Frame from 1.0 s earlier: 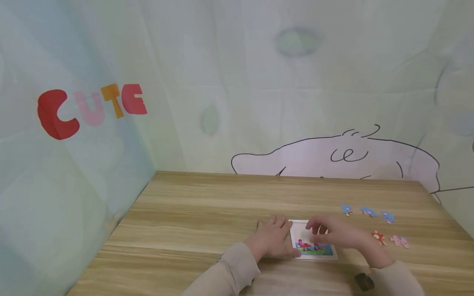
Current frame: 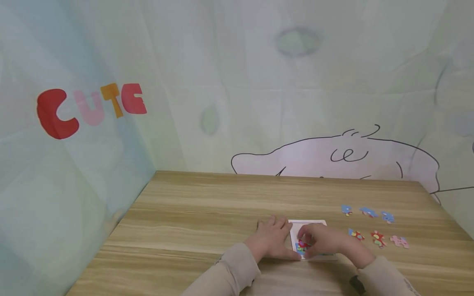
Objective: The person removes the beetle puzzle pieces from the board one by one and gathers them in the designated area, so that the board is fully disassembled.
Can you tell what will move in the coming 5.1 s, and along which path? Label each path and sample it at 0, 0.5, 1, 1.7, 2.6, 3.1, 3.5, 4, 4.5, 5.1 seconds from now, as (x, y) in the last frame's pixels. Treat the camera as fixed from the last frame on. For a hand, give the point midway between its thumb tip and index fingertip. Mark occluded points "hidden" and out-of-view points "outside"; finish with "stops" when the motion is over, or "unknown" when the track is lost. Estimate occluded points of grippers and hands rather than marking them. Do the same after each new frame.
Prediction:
puzzle corner piece, red and blue: (301, 247) (301, 247) (301, 246) (301, 247) (301, 247) (303, 245) (303, 244) (303, 244) (317, 240) (344, 249)
right hand: (292, 247) (292, 248) (293, 247) (291, 246) (292, 247) (294, 245) (294, 245) (293, 241) (306, 236) (333, 244)

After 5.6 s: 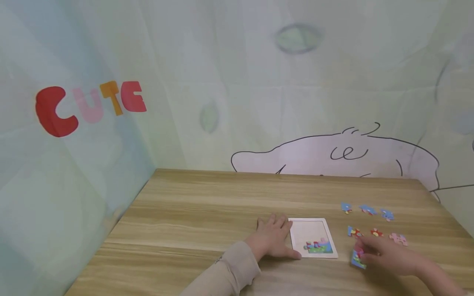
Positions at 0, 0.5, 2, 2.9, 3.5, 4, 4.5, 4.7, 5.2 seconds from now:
puzzle corner piece, red and blue: (358, 258) (364, 265) stops
right hand: (347, 253) (352, 260) (336, 247) (305, 240) (297, 244) stops

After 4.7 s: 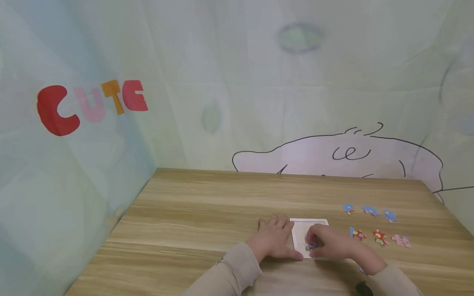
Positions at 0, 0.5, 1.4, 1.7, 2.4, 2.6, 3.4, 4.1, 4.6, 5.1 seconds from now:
puzzle edge piece, multicolored with green strip: (312, 246) (312, 246) (312, 245) (312, 246) (312, 246) (313, 247) (349, 250) (385, 263) (404, 273) (400, 273)
right hand: (298, 248) (298, 246) (299, 246) (300, 246) (300, 245) (300, 244) (335, 247) (372, 258) (387, 266) (380, 265)

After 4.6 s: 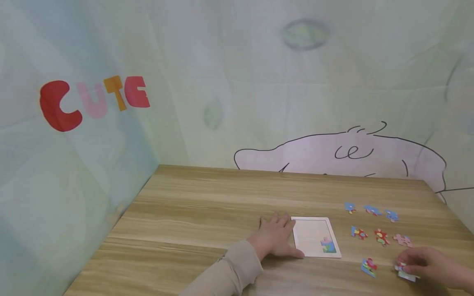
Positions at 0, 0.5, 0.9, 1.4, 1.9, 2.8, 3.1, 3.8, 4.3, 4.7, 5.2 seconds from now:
right hand: (388, 266) (381, 265) (382, 263) (381, 261) (363, 247) (319, 239) (315, 241) (314, 246) (314, 247) (314, 242) (322, 239)

